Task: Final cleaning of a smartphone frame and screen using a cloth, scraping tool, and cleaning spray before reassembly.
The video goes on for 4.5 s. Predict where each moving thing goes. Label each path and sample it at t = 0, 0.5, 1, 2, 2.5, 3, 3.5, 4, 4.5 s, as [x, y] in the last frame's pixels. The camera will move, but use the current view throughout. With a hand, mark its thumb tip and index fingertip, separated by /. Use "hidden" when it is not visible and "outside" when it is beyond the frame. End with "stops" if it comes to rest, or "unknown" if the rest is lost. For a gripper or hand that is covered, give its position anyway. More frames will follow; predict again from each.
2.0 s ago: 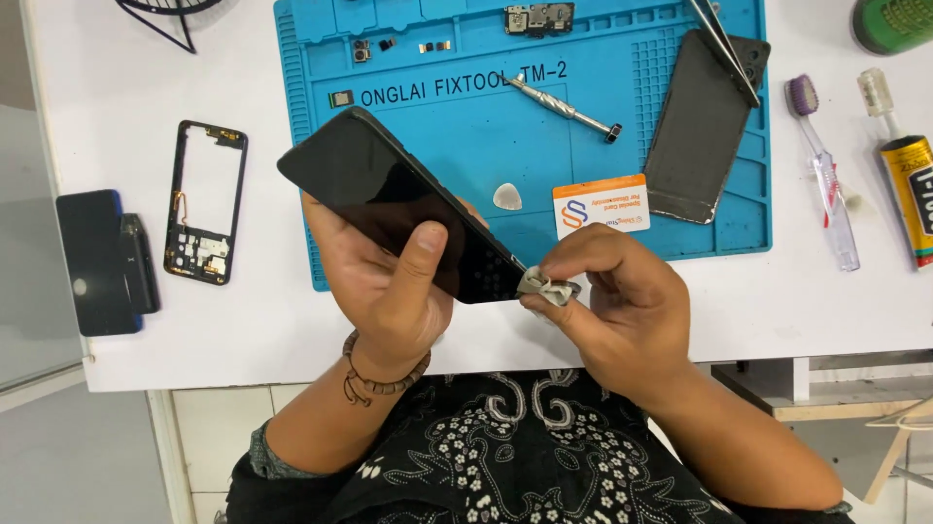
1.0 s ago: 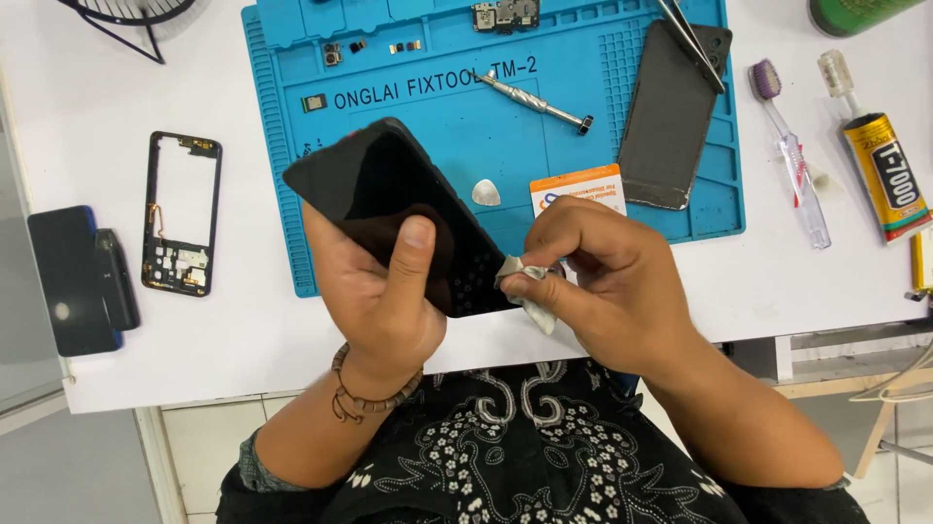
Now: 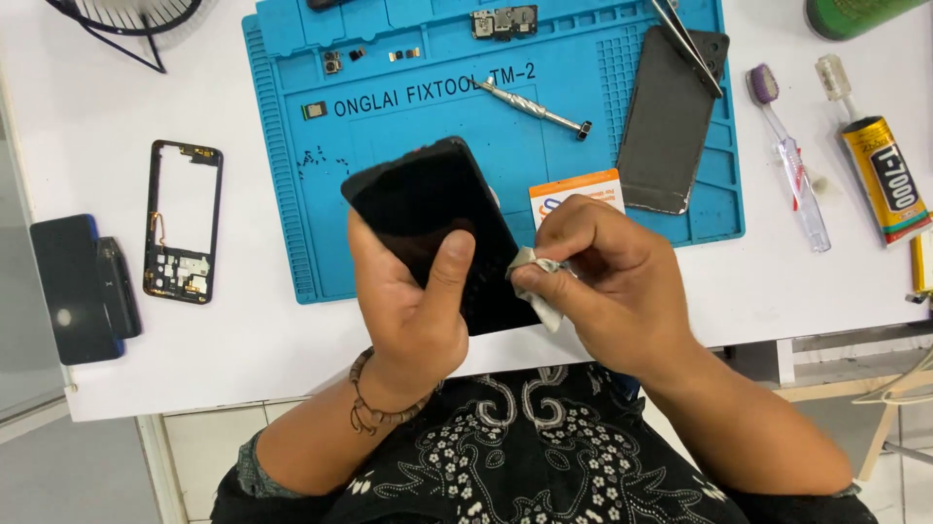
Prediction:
black smartphone with exposed internals: [445, 236] [511, 273] [483, 256] [533, 310] [531, 306] [533, 306] [509, 291] [473, 277] [423, 247]
small stained white cloth: [535, 282] [570, 240] [554, 274] [593, 283] [572, 276] [556, 274] [572, 246] [545, 279] [521, 293]
left hand: [459, 236]/[409, 174] [530, 280]/[493, 205] [511, 272]/[459, 210] [551, 329]/[533, 314] [548, 328]/[518, 283] [550, 325]/[520, 286] [523, 313]/[494, 270] [495, 288]/[452, 236] [437, 249]/[374, 186]
right hand: [520, 274]/[551, 268] [555, 219]/[592, 225] [545, 264]/[569, 263] [564, 284]/[597, 277] [543, 271]/[581, 271] [526, 270]/[563, 275] [551, 252]/[578, 251] [534, 262]/[558, 264] [508, 281]/[539, 288]

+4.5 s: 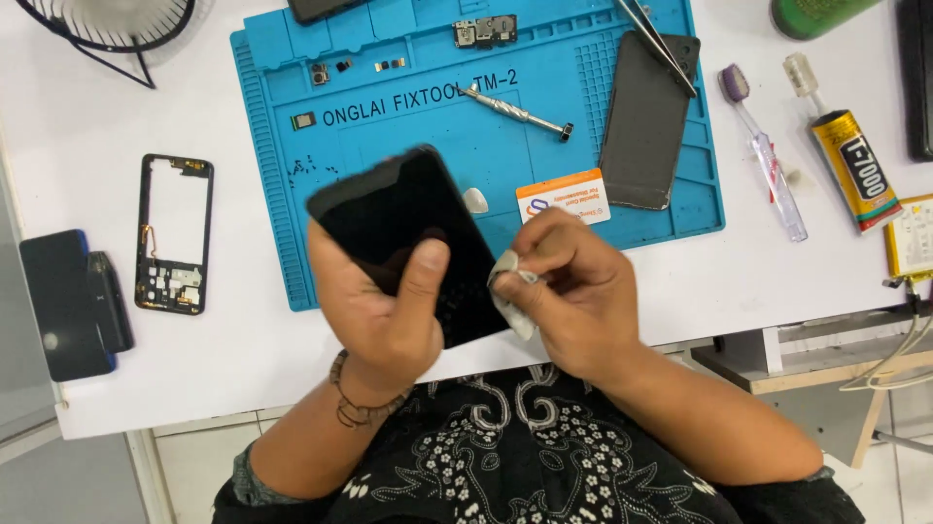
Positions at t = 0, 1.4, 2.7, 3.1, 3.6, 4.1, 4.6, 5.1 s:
black smartphone with exposed internals: [415, 245] [378, 208] [426, 240] [443, 244] [470, 261] [501, 281] [513, 288] [499, 301]
small stained white cloth: [512, 288] [491, 283] [503, 259] [511, 257] [525, 227] [574, 187] [515, 238] [502, 247]
left hand: [428, 245]/[366, 187] [366, 198]/[310, 159] [442, 239]/[394, 188] [454, 242]/[421, 199] [485, 256]/[459, 205] [511, 301]/[485, 252] [522, 310]/[498, 278] [510, 318]/[481, 291]
right hand: [499, 277]/[529, 282] [478, 283]/[512, 293] [486, 247]/[524, 254] [502, 234]/[533, 246] [518, 200]/[545, 212] [546, 164]/[573, 170] [503, 260]/[529, 247] [489, 264]/[528, 259]

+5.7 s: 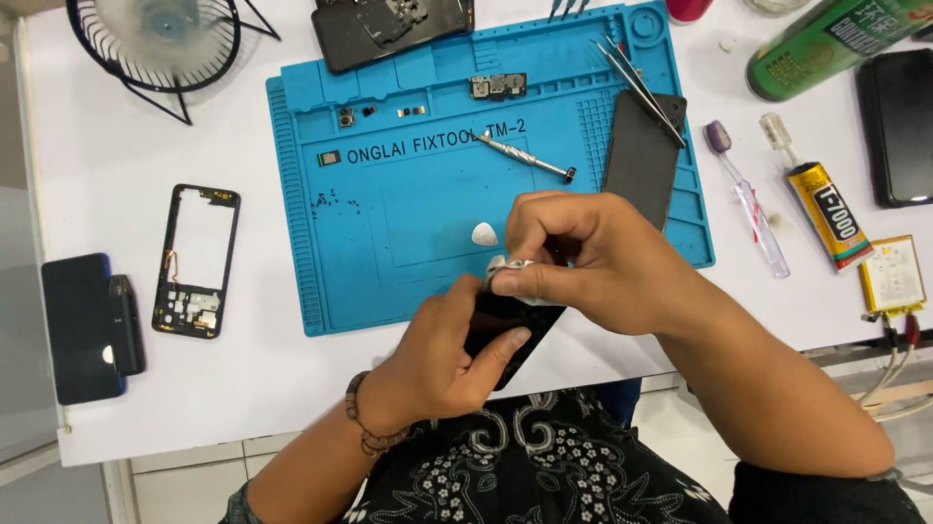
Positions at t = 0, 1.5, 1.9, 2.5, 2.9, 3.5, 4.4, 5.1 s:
black smartphone with exposed internals: [513, 323] [423, 247] [428, 280] [495, 294] [448, 226] [436, 180] [427, 198] [505, 173]
small stained white cloth: [510, 272] [783, 374] [810, 368] hidden hidden hidden hidden hidden
left hand: [520, 337]/[502, 307] [422, 261]/[382, 229] [436, 287]/[402, 286] [479, 322]/[495, 299] [477, 259]/[467, 272] [424, 197]/[370, 126] [407, 199]/[369, 158] [399, 211]/[388, 171]
right hand: [495, 283]/[533, 283] [805, 388]/[832, 364] [837, 397]/[823, 374] [746, 344]/[703, 306] [499, 243]/[475, 233] [496, 196]/[478, 188] [472, 237]/[467, 198] [540, 159]/[525, 157]

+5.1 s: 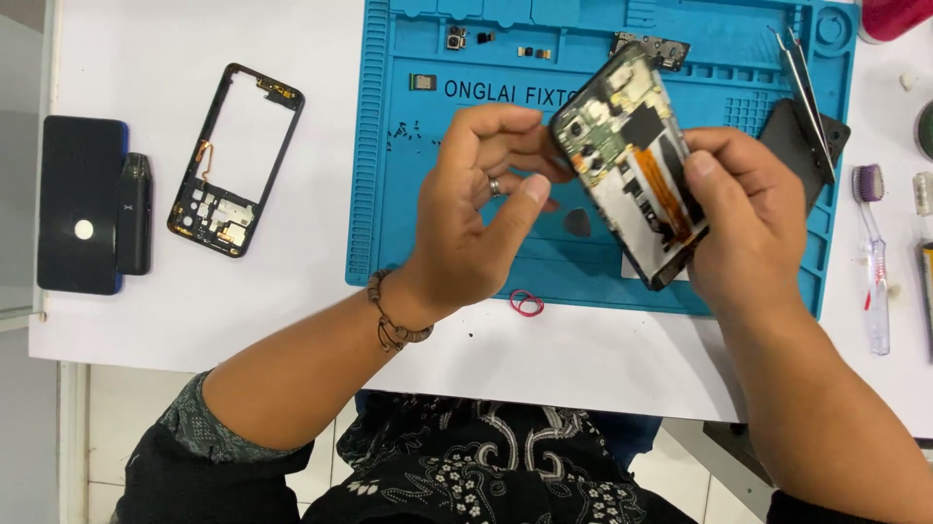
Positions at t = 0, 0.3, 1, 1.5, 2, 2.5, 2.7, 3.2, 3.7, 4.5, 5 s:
black smartphone with exposed internals: [639, 164] [698, 137] [611, 235] [587, 200] [574, 217] [547, 228] [543, 231] [551, 253] [561, 239] [537, 214] [498, 200]
left hand: [540, 181]/[535, 126] [355, 41]/[415, 75] [552, 191]/[557, 165] [551, 191]/[546, 142] [531, 203]/[543, 165] [526, 202]/[533, 190] [506, 172]/[501, 174] [453, 96]/[464, 131] [507, 152]/[530, 122] [538, 206]/[532, 152] [519, 185]/[499, 134]
right hand: [696, 160]/[667, 152] [749, 138]/[719, 137] [675, 217]/[561, 205] [621, 240]/[593, 206] [625, 233]/[574, 213] [606, 260]/[578, 230] [605, 258]/[584, 252] [603, 256]/[589, 266] [598, 247]/[584, 256] [589, 271]/[562, 286] outside

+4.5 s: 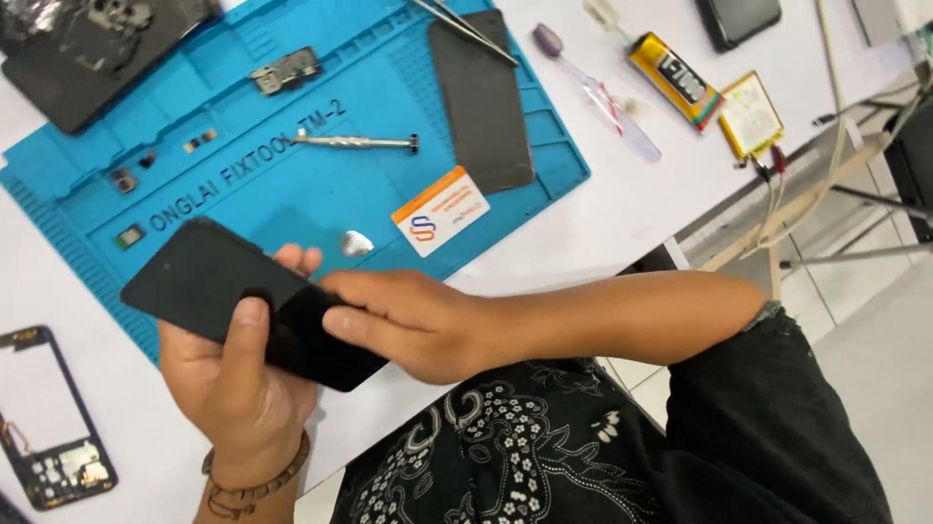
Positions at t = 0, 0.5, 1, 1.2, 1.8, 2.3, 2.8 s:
black smartphone with exposed internals: [262, 306] [255, 295] [257, 290] [262, 284] [265, 293] [235, 294] [262, 288]
small stained white cloth: hidden hidden hidden [704, 241] [622, 210] stops
green spray can: hidden hidden hidden hidden hidden [874, 186] [763, 282]
left hand: [254, 301]/[232, 250] [248, 281]/[215, 241] [250, 279]/[215, 237] [254, 270]/[224, 231] [256, 274]/[226, 226] [232, 283]/[202, 246] [250, 274]/[212, 227]
right hand: [331, 320]/[340, 333] [794, 159]/[767, 184] [702, 234]/[698, 241] [715, 243]/[722, 233] unknown

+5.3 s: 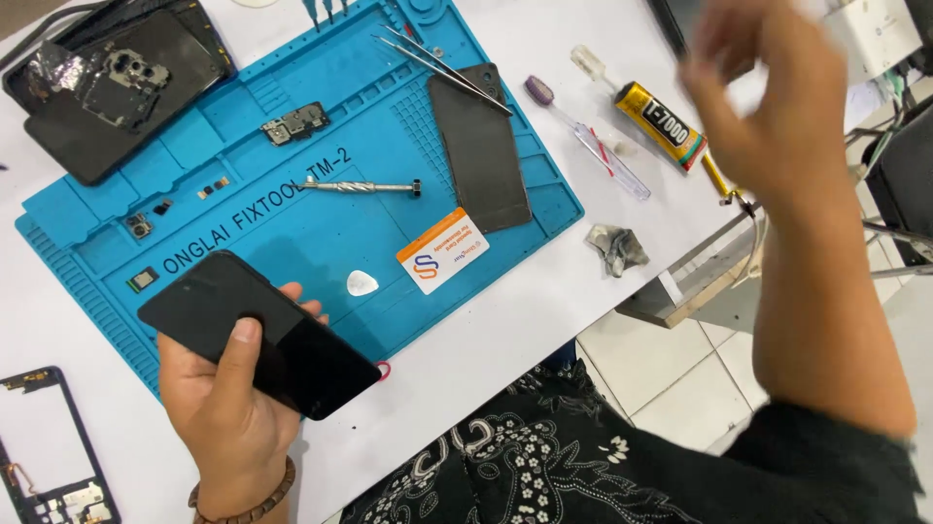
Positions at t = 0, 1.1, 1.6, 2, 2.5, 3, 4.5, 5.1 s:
black smartphone with exposed internals: [259, 335] outside hidden hidden hidden hidden hidden hidden
small stained white cloth: [617, 249] [337, 187] [357, 184] [360, 178] [353, 184] stops
left hand: [246, 320]/[217, 276] outside unknown
right hand: [662, 147]/[677, 111] [357, 186]/[340, 170] [368, 187]/[350, 173] [374, 185]/[359, 169] [368, 188]/[349, 172] stops

